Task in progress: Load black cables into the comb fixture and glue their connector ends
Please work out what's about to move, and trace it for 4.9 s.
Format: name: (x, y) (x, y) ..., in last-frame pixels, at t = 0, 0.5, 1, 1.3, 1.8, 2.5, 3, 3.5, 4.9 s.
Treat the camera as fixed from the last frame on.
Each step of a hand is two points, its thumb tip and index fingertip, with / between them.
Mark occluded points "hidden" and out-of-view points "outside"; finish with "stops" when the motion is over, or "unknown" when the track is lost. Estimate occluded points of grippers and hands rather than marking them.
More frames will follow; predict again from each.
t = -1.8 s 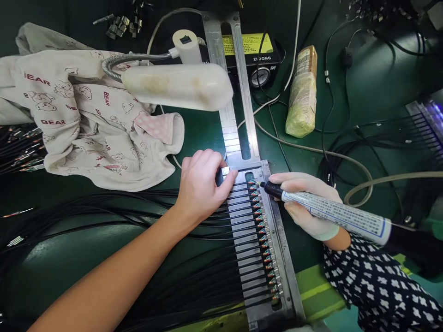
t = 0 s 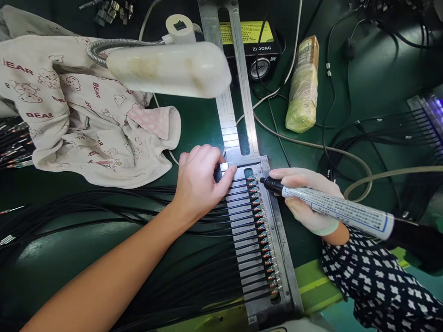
black glue dispenser pen with white label: (334, 207) (337, 209) (349, 216) (339, 215) (343, 216) (340, 213) (343, 216) (344, 224) (343, 221)
right hand: (280, 202)/(282, 182) (282, 204)/(285, 186) (288, 210)/(292, 190) (283, 209)/(286, 190) (286, 211)/(288, 192) (284, 209)/(287, 191) (289, 213)/(292, 191) (287, 221)/(290, 199) (288, 219)/(290, 198)

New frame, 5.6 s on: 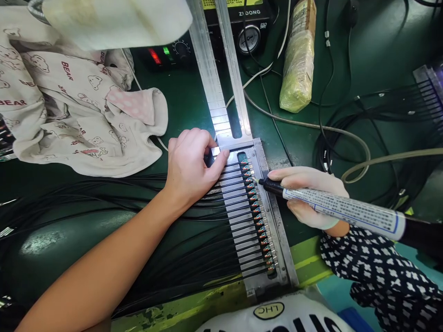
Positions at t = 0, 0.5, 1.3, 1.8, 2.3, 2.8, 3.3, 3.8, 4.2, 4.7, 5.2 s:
black glue dispenser pen with white label: (338, 207) (340, 208) (341, 208) (338, 204) (353, 220) (339, 216) (342, 219) (341, 218) (339, 217) (351, 236) (343, 229)
right hand: (280, 209)/(283, 184) (281, 209)/(283, 186) (283, 211)/(283, 187) (281, 208)/(282, 184) (292, 220)/(295, 192) (282, 220)/(284, 194) (287, 222)/(284, 199) (286, 222)/(285, 195) (283, 220)/(285, 193) (290, 230)/(290, 208) (286, 228)/(286, 202)

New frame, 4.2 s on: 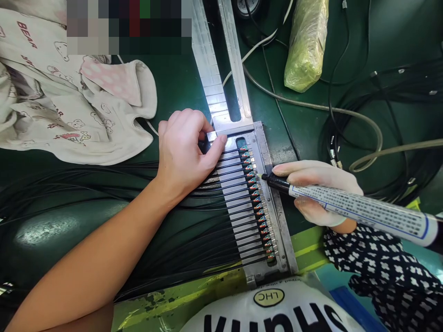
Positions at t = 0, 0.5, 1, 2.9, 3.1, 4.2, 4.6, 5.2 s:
black glue dispenser pen with white label: (352, 207) (366, 229) (355, 221) (368, 243) (358, 237) (358, 232) (370, 245) (362, 246)
right hand: (286, 211)/(289, 181) (293, 221)/(294, 198) (288, 219)/(290, 191) (296, 229)/(298, 209) (291, 230)/(291, 209) (294, 225)/(291, 205) (300, 228)/(298, 209) (295, 232)/(296, 219)

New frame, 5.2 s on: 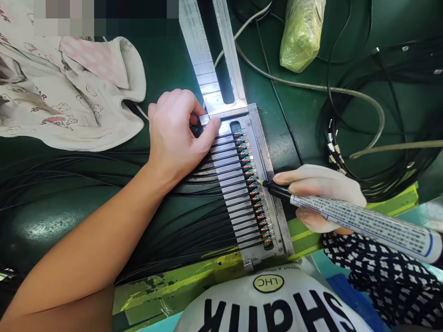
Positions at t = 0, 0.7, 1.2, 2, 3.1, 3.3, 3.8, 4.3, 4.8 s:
black glue dispenser pen with white label: (355, 219) (356, 217) (358, 221) (361, 228) (357, 223) (357, 224) (360, 226) (374, 243) (360, 239)

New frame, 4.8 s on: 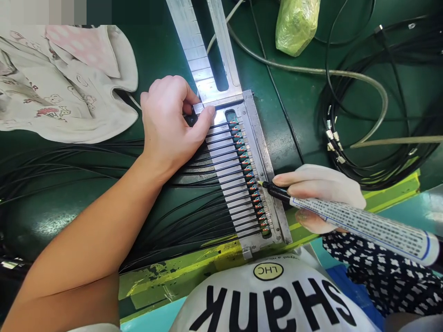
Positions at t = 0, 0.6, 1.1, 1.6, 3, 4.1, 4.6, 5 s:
black glue dispenser pen with white label: (354, 219) (355, 219) (360, 221) (359, 218) (363, 233) (359, 229) (362, 244) (365, 247)
right hand: (288, 213)/(286, 198) (288, 216)/(288, 197) (292, 217)/(290, 202) (292, 213)/(290, 199) (301, 227)/(293, 211) (296, 224)/(292, 207) (301, 239)/(294, 218) (306, 240)/(295, 221)

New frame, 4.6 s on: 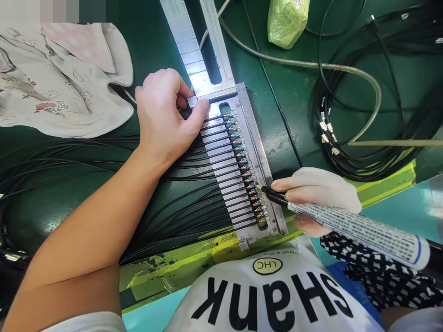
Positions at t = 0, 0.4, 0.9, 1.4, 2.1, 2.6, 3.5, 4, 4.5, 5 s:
black glue dispenser pen with white label: (349, 224) (352, 227) (353, 226) (348, 222) (350, 234) (355, 237) (358, 242) (353, 246) stops
right hand: (292, 223)/(285, 204) (297, 223)/(287, 207) (297, 218)/(283, 209) (293, 218)/(285, 204) (296, 234)/(286, 212) (300, 232)/(288, 215) (304, 242)/(291, 216) (300, 242)/(290, 220) (306, 245)/(293, 224) (303, 243)/(292, 221)

